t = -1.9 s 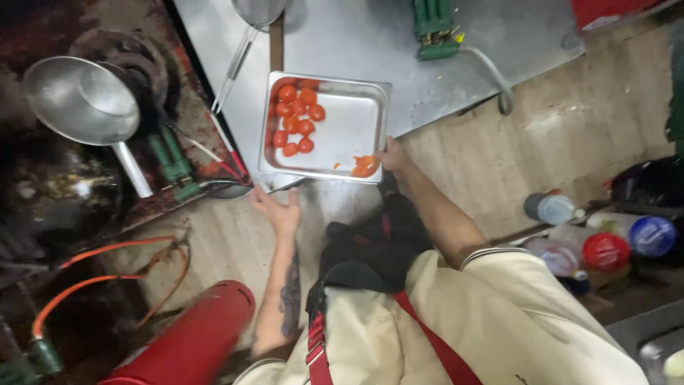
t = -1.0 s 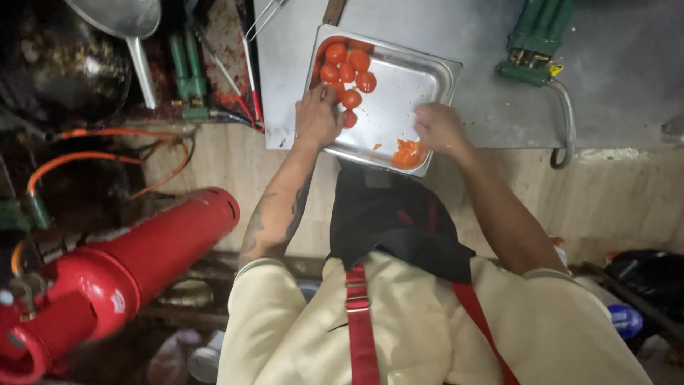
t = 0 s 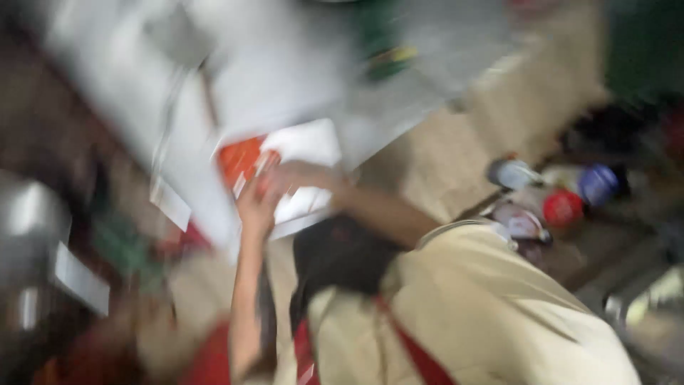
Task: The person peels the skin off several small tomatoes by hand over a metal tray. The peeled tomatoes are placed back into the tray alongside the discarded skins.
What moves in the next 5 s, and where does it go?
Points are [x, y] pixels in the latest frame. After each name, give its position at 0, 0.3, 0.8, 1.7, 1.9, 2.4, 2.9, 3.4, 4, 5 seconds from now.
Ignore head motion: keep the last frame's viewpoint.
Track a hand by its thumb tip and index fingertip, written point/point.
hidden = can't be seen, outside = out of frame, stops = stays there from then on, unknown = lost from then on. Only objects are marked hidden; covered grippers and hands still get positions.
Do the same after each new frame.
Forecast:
small red tomato: [265, 180] [267, 173] [260, 171] [268, 168] [269, 170] [261, 167] [268, 181] [254, 168] [252, 172] [276, 167]
left hand: [281, 176]/[268, 157] [258, 168]/[256, 157] [266, 169]/[254, 160] [256, 169]/[253, 170] [260, 173]/[258, 172] [256, 174]/[249, 177] [221, 188]/[223, 186] [253, 179]/[245, 174] [236, 178]/[239, 178] [247, 191]/[250, 193]
right hand: [279, 167]/[271, 167] [261, 164]/[267, 174] [260, 154]/[264, 148] [263, 166]/[267, 176] [268, 161]/[258, 161] [255, 165]/[245, 161] [271, 178]/[254, 173] [259, 173]/[245, 155] [249, 173]/[242, 159] [275, 181]/[259, 170]

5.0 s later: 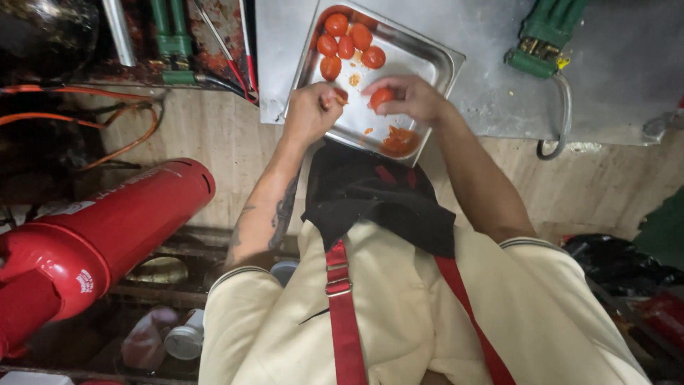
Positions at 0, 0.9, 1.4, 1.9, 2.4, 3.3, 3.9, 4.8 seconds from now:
small red tomato: [382, 99] [383, 89] [372, 89] [369, 98] [369, 101] [368, 104] [365, 110] [365, 93]
left hand: [338, 100]/[338, 104] [378, 97]/[384, 83] [361, 94]/[362, 89] [361, 97]/[364, 92] [357, 104]/[356, 103] [358, 108]/[358, 108] [350, 97]/[345, 99] [352, 96]/[354, 93]
right hand: [373, 112]/[365, 89] [376, 105]/[384, 79] [366, 101]/[362, 75] [363, 111]/[358, 87] [363, 114]/[358, 93] [363, 118]/[358, 92] [363, 119]/[357, 91] [357, 103]/[358, 81]

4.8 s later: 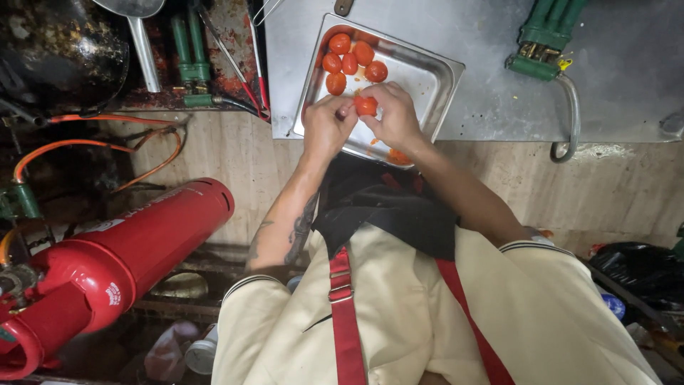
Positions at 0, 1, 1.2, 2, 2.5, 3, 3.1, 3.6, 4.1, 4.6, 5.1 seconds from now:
right hand: [360, 115]/[359, 95] [365, 114]/[373, 90] [365, 114]/[373, 89] [365, 117]/[373, 86] [362, 111]/[362, 88] [359, 110]/[357, 94] [358, 111]/[357, 94] [359, 110]/[358, 90] [363, 107]/[355, 95] [363, 109]/[360, 95] [361, 112]/[362, 89]

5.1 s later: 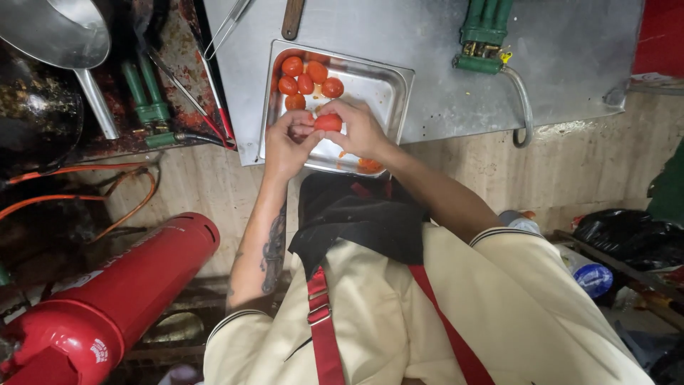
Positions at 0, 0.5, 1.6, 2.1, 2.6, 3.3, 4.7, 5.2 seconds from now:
small red tomato: [328, 123] [327, 127] [325, 124] [327, 131] [325, 131] [334, 128] [362, 107] [347, 113]
left hand: [325, 133]/[313, 121] [319, 136]/[314, 136] [321, 132]/[314, 127] [320, 138]/[313, 137] [315, 136]/[308, 139] [325, 132]/[325, 129] [345, 164]/[355, 157] [342, 125]/[335, 111]
right hand: [321, 132]/[318, 111] [321, 137]/[317, 118] [323, 131]/[314, 115] [323, 138]/[313, 124] [323, 139]/[314, 123] [330, 136]/[323, 117] [357, 112]/[362, 94] [336, 125]/[340, 103]

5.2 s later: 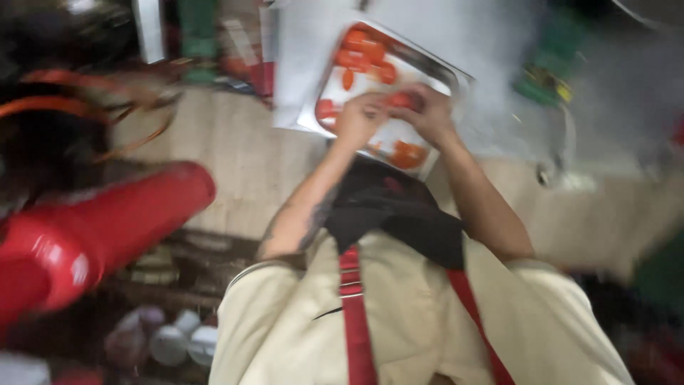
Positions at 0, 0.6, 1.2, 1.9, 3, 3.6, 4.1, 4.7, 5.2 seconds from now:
small red tomato: [401, 102] [385, 103] [387, 105] [382, 111] [387, 101] [387, 107] [386, 105] [383, 98] [384, 110]
left hand: [391, 113]/[389, 96] [376, 110]/[371, 106] [374, 111]/[377, 94] [369, 109]/[371, 98] [385, 112]/[375, 104] [372, 111]/[366, 115] [378, 113]/[383, 102] [368, 106]/[371, 108] [369, 113]/[364, 116]
right hand: [386, 110]/[397, 90] [380, 110]/[376, 90] [383, 108]/[383, 88] [373, 119]/[377, 96] [381, 112]/[388, 90] [381, 115]/[383, 95] [386, 105]/[387, 86] [380, 106]/[388, 87] [383, 115]/[386, 96]

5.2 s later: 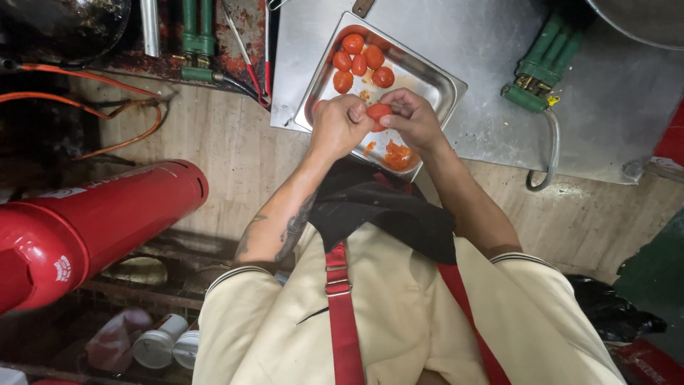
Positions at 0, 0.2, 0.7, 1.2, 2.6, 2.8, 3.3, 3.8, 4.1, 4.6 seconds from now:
small red tomato: [378, 115] [380, 119] [375, 109] [380, 101] [364, 102] [367, 106] [372, 108] [375, 114] stops
left hand: [363, 118]/[359, 121] [362, 119]/[356, 120] [376, 122]/[378, 95] [372, 112]/[375, 100] [369, 117]/[364, 93] [367, 109]/[369, 97] [363, 108]/[365, 106] [360, 113]/[360, 117] [360, 114]/[360, 119] [363, 119]/[359, 122]
right hand: [377, 120]/[381, 102] [387, 118]/[385, 103] [379, 105]/[376, 94] [378, 110]/[382, 90] [376, 123]/[378, 93] [366, 118]/[363, 94] [369, 117]/[366, 93] [376, 118]/[371, 98] [376, 113]/[373, 93] [367, 126]/[366, 100]

